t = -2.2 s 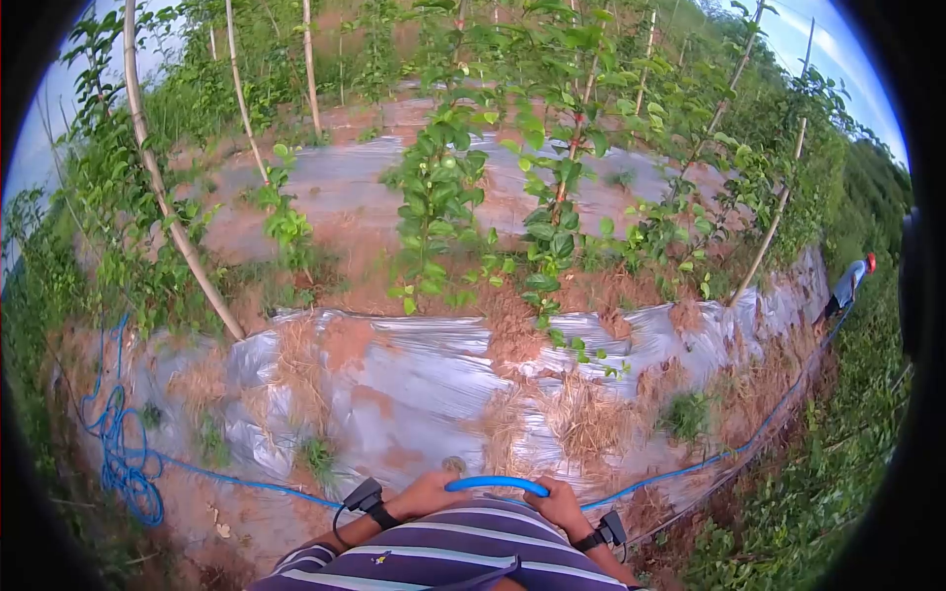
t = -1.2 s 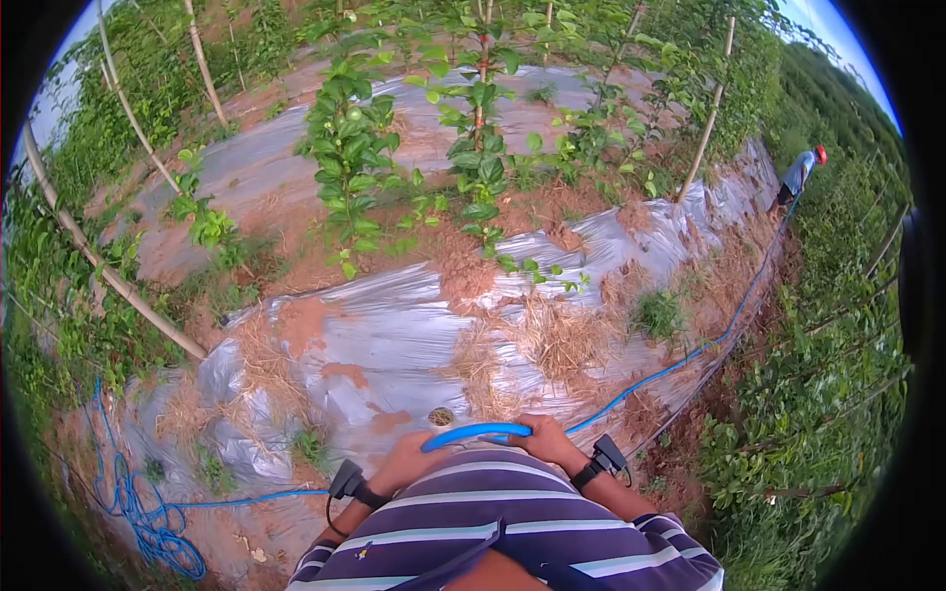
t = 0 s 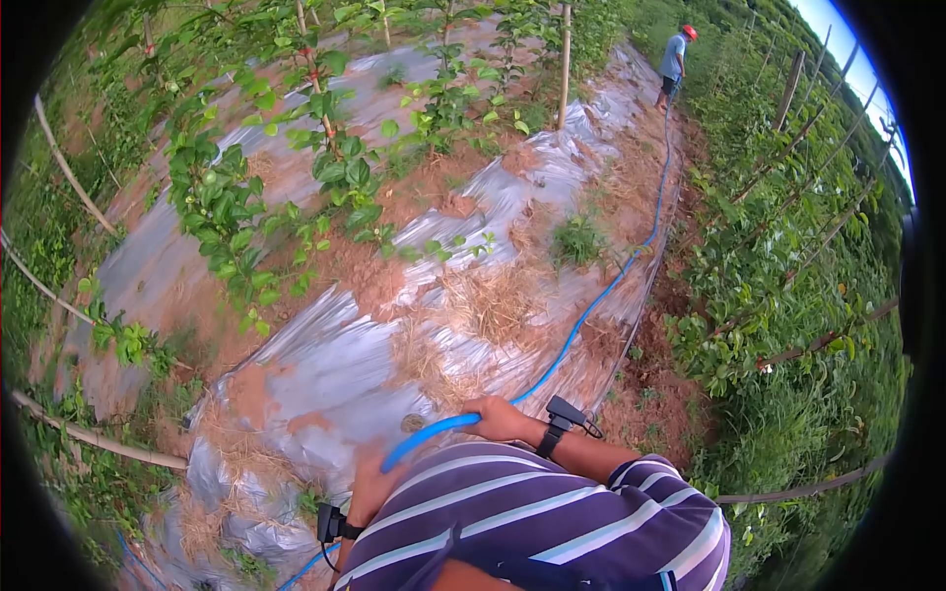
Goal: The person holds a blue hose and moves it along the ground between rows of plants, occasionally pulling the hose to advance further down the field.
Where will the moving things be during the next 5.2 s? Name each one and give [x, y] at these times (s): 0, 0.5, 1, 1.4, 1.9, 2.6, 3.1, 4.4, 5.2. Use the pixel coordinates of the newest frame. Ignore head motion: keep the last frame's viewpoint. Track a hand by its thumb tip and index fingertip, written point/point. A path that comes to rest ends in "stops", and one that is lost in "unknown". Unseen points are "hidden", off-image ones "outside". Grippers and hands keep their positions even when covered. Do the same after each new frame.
blue hose: [429, 431] [425, 431] [418, 440] [418, 381] [408, 357] [425, 424] [411, 430] [418, 434] [410, 441]
left hand: [400, 465]/[394, 442] [397, 467]/[392, 442] [420, 455]/[407, 455] [408, 456]/[399, 456] [378, 444]/[376, 450] [402, 474]/[396, 477] [389, 482]/[388, 488] [392, 480]/[389, 484] [387, 474]/[381, 483]
right hand: [465, 428]/[466, 421] [464, 428]/[464, 420] [437, 438]/[435, 431] [451, 343]/[450, 337] [485, 316]/[487, 310] [478, 409]/[477, 404] [458, 419]/[461, 414] [467, 430]/[469, 426] [458, 423]/[454, 412]

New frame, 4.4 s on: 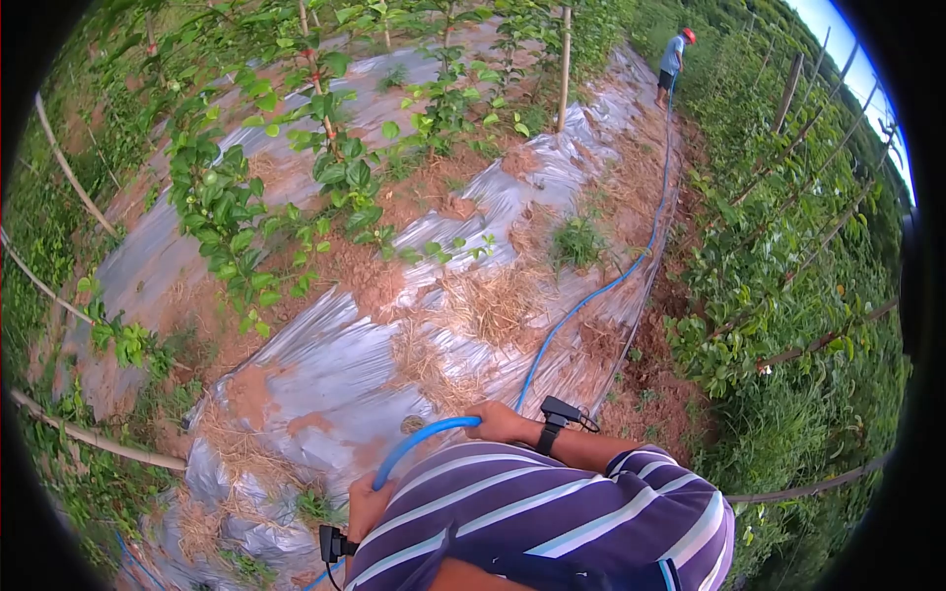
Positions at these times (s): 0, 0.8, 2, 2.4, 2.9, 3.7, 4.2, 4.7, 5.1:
blue hose: [420, 434] [412, 441] [383, 464] [383, 461] [382, 464] [383, 470] [383, 471] [392, 459] [417, 418]
left hand: [394, 480]/[391, 485] [389, 474]/[383, 483] [384, 482]/[375, 486] [386, 479]/[379, 485] [386, 481]/[379, 486] [390, 485]/[381, 490] [392, 485]/[383, 489] [401, 475]/[393, 478] [401, 455]/[391, 462]
right hand: [469, 431]/[471, 426] [460, 423]/[456, 412] [611, 543]/[620, 550] [600, 555]/[608, 553] [649, 514]/[652, 522] [496, 552]/[495, 535] [477, 546]/[483, 527] [423, 438]/[390, 426] [475, 405]/[474, 401]

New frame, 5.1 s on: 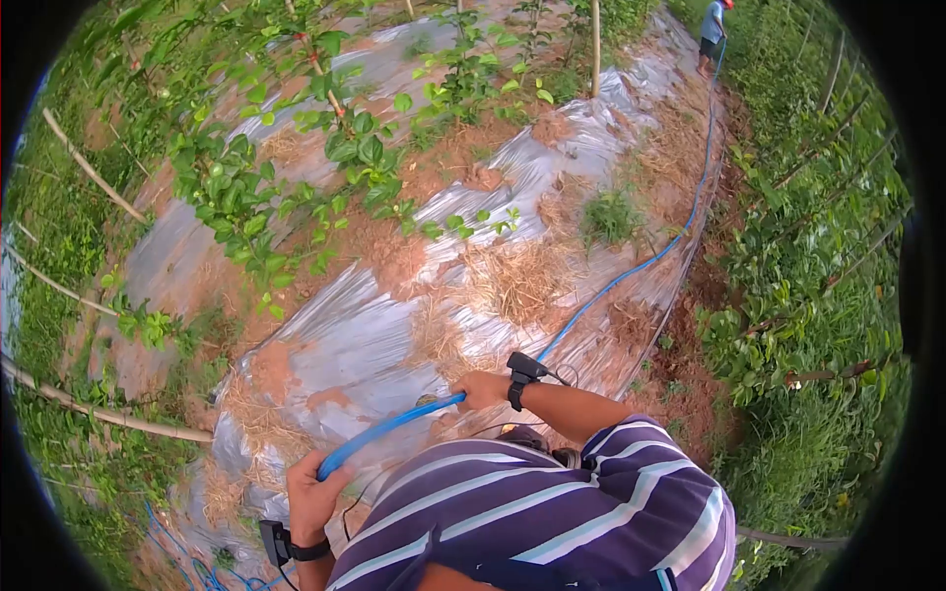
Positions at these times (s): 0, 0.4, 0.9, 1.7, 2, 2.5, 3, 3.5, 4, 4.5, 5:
blue hose: [387, 426] [393, 378] [358, 385] [363, 384] [383, 377] [396, 379] [371, 389] [357, 397] [357, 405] [406, 383] [401, 384]
left hand: [352, 470]/[342, 475] [354, 456]/[347, 464] [337, 454]/[338, 452] [334, 451]/[337, 450] [366, 453]/[366, 455] [370, 449]/[368, 452] [345, 457]/[349, 460] [333, 467]/[338, 468] [334, 469]/[339, 472] [365, 454]/[361, 462] [365, 455]/[362, 462]
right hand: [461, 409]/[462, 403] [465, 382]/[470, 383] [399, 398]/[407, 399] [427, 392]/[436, 397] [451, 381]/[458, 387] [457, 394]/[466, 396] [450, 391]/[456, 395] [439, 387]/[445, 390] [427, 400]/[434, 404] [464, 398]/[471, 397] [460, 399]/[467, 397]

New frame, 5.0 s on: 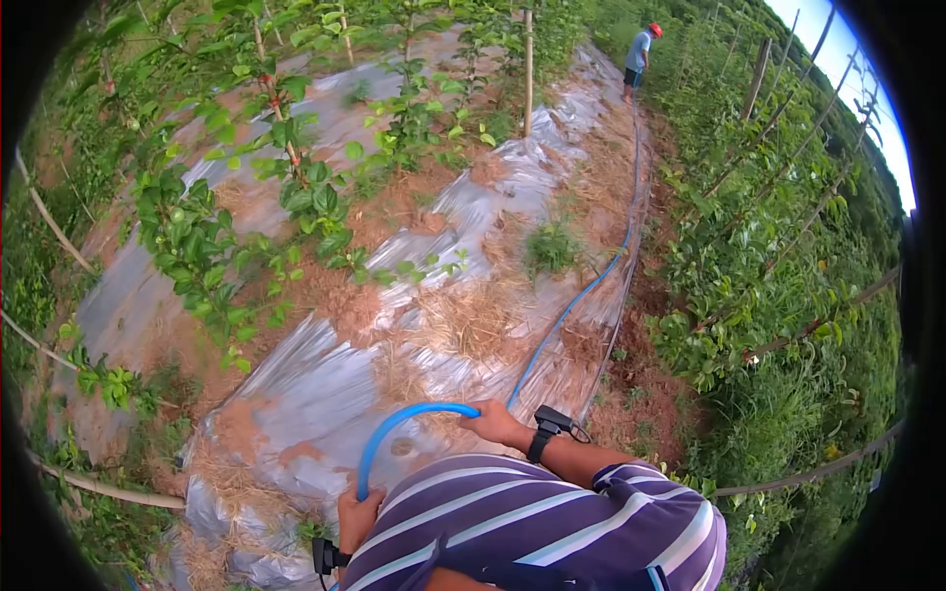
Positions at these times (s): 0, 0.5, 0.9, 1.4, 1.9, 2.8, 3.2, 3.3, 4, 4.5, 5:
blue hose: [402, 415] [398, 414] [398, 415] [396, 419] [411, 450] [388, 399] [413, 468] stops
left hand: [380, 489]/[377, 497] [377, 492]/[376, 500] [379, 492]/[378, 499] [381, 493]/[379, 501] [407, 474]/[398, 476] [380, 467]/[378, 477] [391, 503]/[388, 509] stops
right hand: [460, 421]/[464, 420] [456, 424]/[461, 423] [456, 427]/[460, 425] [458, 428]/[463, 425] [439, 431]/[439, 428] [440, 358]/[442, 354] [457, 450]/[455, 444] [456, 446]/[453, 440] [448, 456]/[447, 447] stops

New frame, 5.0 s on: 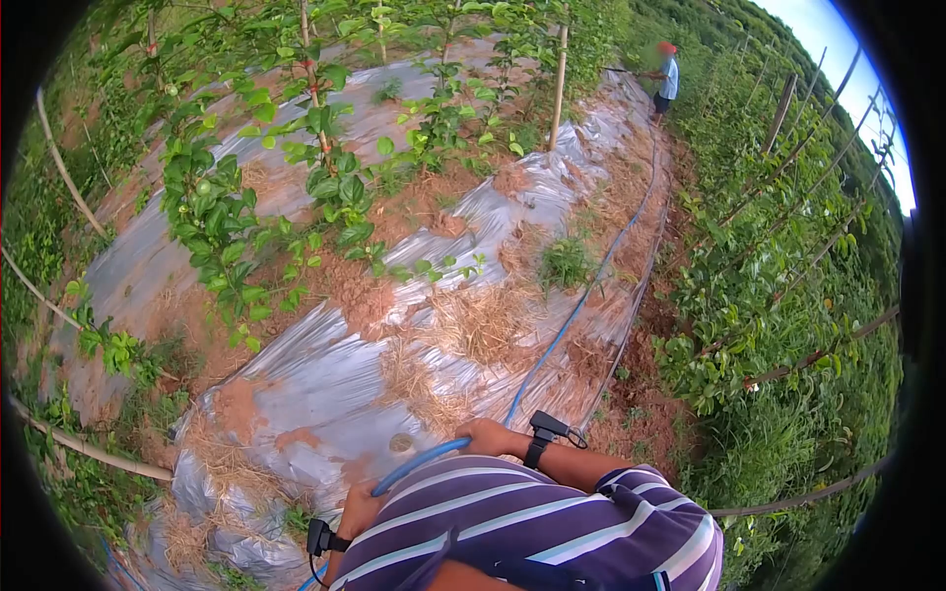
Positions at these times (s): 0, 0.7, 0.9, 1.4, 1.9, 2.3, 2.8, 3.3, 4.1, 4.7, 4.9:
blue hose: [417, 460] [418, 461] [418, 461] [417, 462] [399, 471] [382, 484] [385, 480] [384, 478] [380, 480] [374, 494] [378, 492]
left hand: [392, 492]/[389, 492] [394, 495]/[392, 497] [394, 494]/[391, 497] [391, 493]/[388, 497] [376, 501]/[374, 500] [357, 514]/[355, 514] [359, 508]/[356, 508] [356, 502]/[353, 500] [355, 508]/[351, 507] [346, 521]/[348, 517] [351, 521]/[353, 515]
right hand: [461, 452]/[463, 444] [461, 453]/[461, 446] [461, 453]/[462, 446] [460, 453]/[463, 447] [444, 464]/[447, 456] [425, 478]/[429, 471] [429, 476]/[430, 468] [427, 477]/[421, 469] [421, 482]/[420, 474] [414, 491]/[410, 481] [419, 488]/[413, 478]

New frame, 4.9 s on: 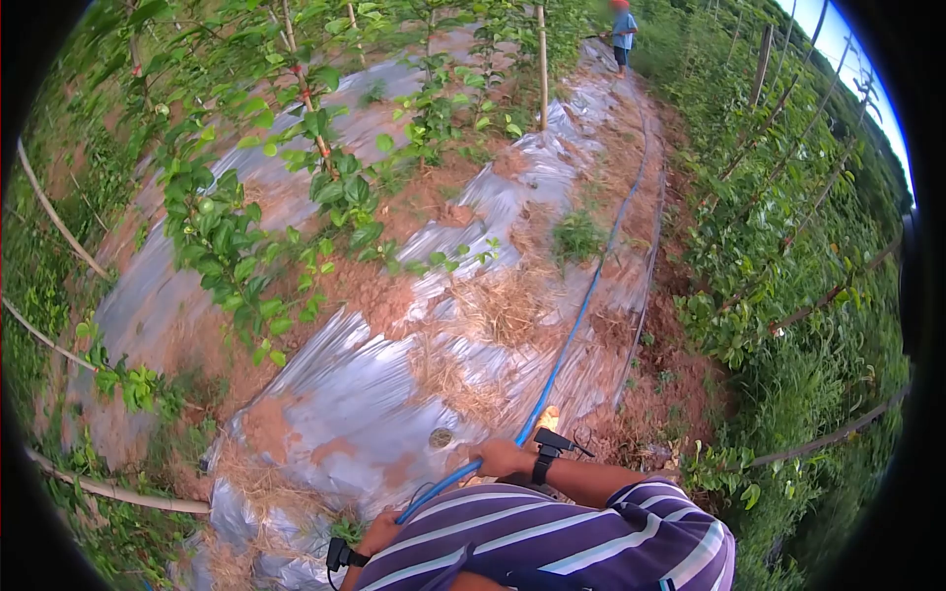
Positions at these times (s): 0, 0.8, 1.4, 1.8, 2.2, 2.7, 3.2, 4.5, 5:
blue hose: [436, 488] [446, 489] [453, 488] [454, 487] [457, 486] [465, 473] [464, 454] [485, 440] [484, 422]
left hand: [410, 523]/[412, 517] [419, 523]/[421, 516] [426, 520]/[428, 512] [425, 521]/[428, 514] [427, 518]/[426, 512] [435, 506]/[433, 502] [447, 494]/[441, 490] [484, 456]/[476, 456] [464, 464]/[456, 464]
right hand: [480, 475]/[471, 466] [491, 478]/[489, 469] [498, 478]/[492, 468] [499, 479]/[493, 467] [501, 480]/[496, 470] [510, 463]/[509, 453] [507, 437]/[506, 427] [508, 437]/[501, 432] [530, 393]/[531, 394]

